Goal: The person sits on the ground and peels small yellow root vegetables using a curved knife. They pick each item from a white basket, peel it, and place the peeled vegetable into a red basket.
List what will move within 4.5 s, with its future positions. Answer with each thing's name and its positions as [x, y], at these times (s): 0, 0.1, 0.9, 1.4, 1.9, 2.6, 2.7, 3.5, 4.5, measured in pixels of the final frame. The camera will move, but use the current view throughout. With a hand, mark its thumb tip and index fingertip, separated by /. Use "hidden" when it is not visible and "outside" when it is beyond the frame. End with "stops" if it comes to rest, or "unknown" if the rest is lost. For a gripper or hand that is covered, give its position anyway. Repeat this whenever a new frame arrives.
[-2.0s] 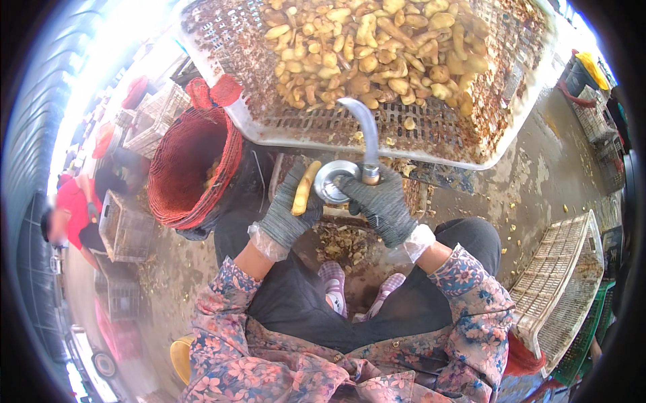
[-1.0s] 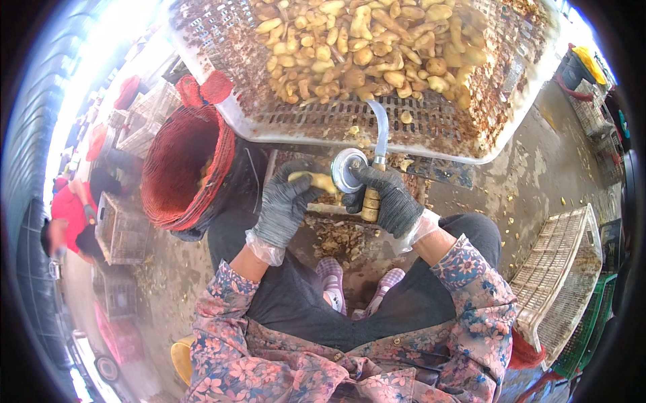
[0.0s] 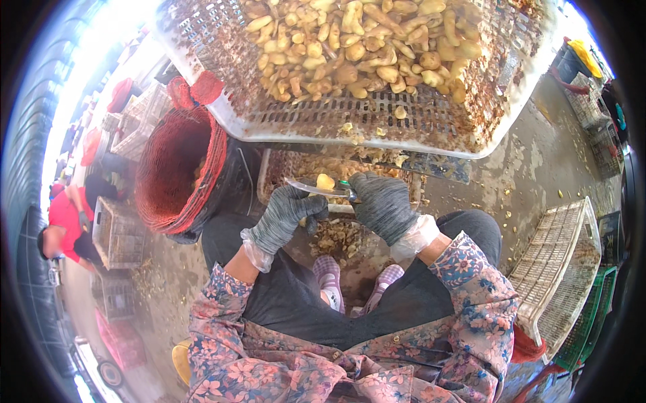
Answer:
curved knife with wooden handle: [328, 192] [327, 191] [346, 160] [370, 160] [374, 155] [378, 139] [377, 139] [364, 143] [395, 118]
round metal peeler: [352, 189] [352, 189] [358, 178] [367, 186] [366, 184] [360, 169] [359, 170] [349, 177] [366, 146]
slender yellow ginger piece: [323, 184] [323, 185] [182, 163] hidden hidden hidden hidden hidden hidden
broad flat yellow ginger piece: hidden hidden hidden hidden hidden [282, 146] [284, 149] [306, 171] [294, 182]
left hand: [324, 203]/[324, 199] [323, 202]/[325, 199] [188, 154]/[169, 139] [353, 40]/[336, 19] [364, 55]/[349, 35] [263, 144]/[286, 145] [265, 144]/[287, 145] [306, 172]/[309, 164] [288, 175]/[301, 179]
right hand: [358, 196]/[360, 187] [358, 197]/[359, 187] [355, 180]/[371, 174] [362, 192]/[378, 179] [361, 185]/[377, 176] [358, 173]/[365, 159] [360, 170]/[367, 156] [348, 177]/[355, 167] [366, 141]/[371, 143]

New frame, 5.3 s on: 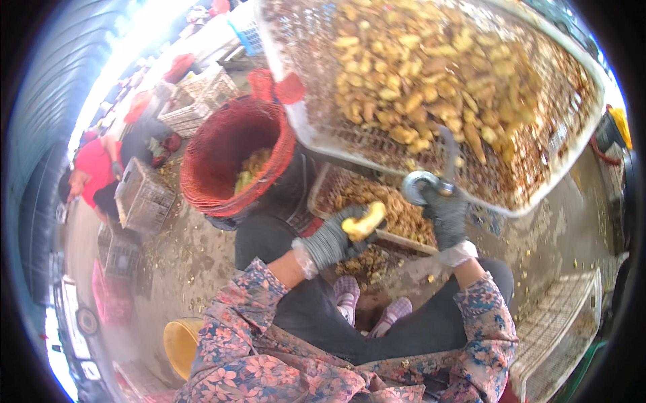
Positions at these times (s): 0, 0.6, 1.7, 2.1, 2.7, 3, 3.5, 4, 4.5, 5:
curved knife with wooden handle: [450, 163] [428, 196] [454, 181] [437, 167] [439, 181] [460, 178] [427, 183] [371, 215] [368, 205] [400, 192]
round metal peeler: [420, 187] [405, 205] [421, 193] [413, 189] [402, 202] [427, 188] [394, 209] [393, 223] [396, 217] [399, 211]
broad flat yellow ginger piece: [364, 221] [368, 206] [379, 213] [370, 217] [365, 208] [360, 210] [359, 216] [359, 210] [363, 213] [367, 214]
left hand: [360, 205]/[375, 217] [375, 209]/[375, 193] [375, 227]/[381, 219] [362, 230]/[365, 222] [362, 231]/[368, 206] [370, 224]/[366, 198] [356, 226]/[362, 201] [359, 226]/[359, 204] [362, 226]/[360, 204] [362, 223]/[365, 201]
right hand: [417, 186]/[422, 183] [416, 196]/[404, 200] [427, 188]/[422, 193] [408, 190]/[413, 187] [408, 199]/[409, 201] [420, 184]/[421, 191] [413, 191]/[415, 196] [397, 230]/[402, 221] [395, 224]/[398, 215] [403, 207]/[413, 208]

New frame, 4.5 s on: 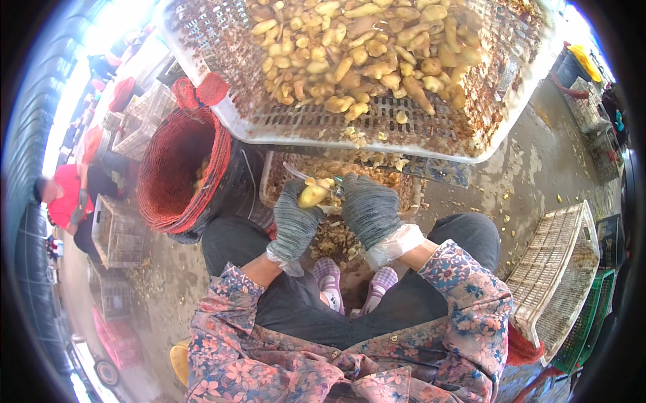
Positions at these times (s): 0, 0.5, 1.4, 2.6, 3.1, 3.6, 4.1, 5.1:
curved knife with wooden handle: [318, 183] [348, 163] [389, 132] [347, 144] [354, 140] [388, 118] [364, 126] [394, 126]
round metal peeler: [350, 189] [352, 182] [358, 154] [335, 169] [331, 177] [354, 150] [339, 163] [369, 161]
broad flat yellow ginger piece: [315, 192] [317, 193] [323, 200] [317, 191] [307, 193] [297, 187] [308, 195] [278, 174]
left hand: [318, 207]/[309, 185] [316, 204]/[311, 181] [313, 210]/[319, 185] [319, 198]/[324, 191] [312, 209]/[310, 189] [301, 210]/[298, 184] [308, 214]/[307, 187] [283, 199]/[269, 169]
right hand: [350, 197]/[352, 187] [355, 178]/[367, 176] [354, 152]/[358, 160] [335, 176]/[343, 161] [342, 166]/[350, 161] [348, 151]/[352, 151] [344, 156]/[351, 157] [368, 156]/[370, 157]

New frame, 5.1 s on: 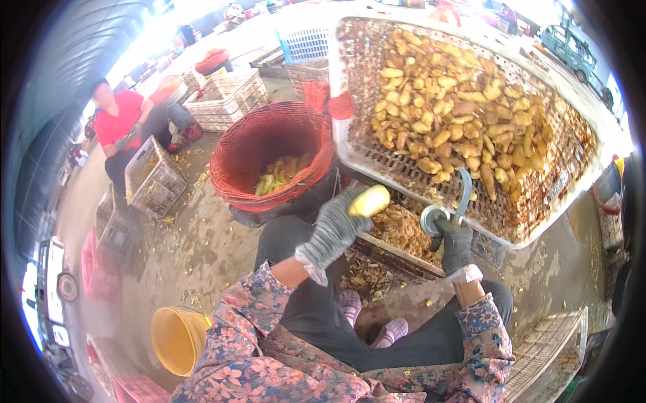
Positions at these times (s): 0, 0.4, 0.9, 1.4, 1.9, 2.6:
curved knife with wooden handle: [464, 199] [457, 209] [450, 225] [453, 235] [452, 230] [455, 201]
round metal peeler: [435, 221] [429, 229] [425, 251] [425, 257] [425, 253] [435, 229]
knobby yellow ginger piece: hidden hidden hidden hidden [386, 133] [402, 164]
left hand: [364, 224]/[362, 194] [305, 161]/[288, 137] [365, 179]/[359, 162] [416, 119]/[402, 105] [390, 113]/[388, 117] [405, 181]/[404, 181]
right hand: [437, 217]/[437, 218] [434, 223]/[436, 222] [426, 244]/[431, 246] [428, 256]/[430, 256] [429, 251]/[432, 251] [431, 233]/[436, 225]

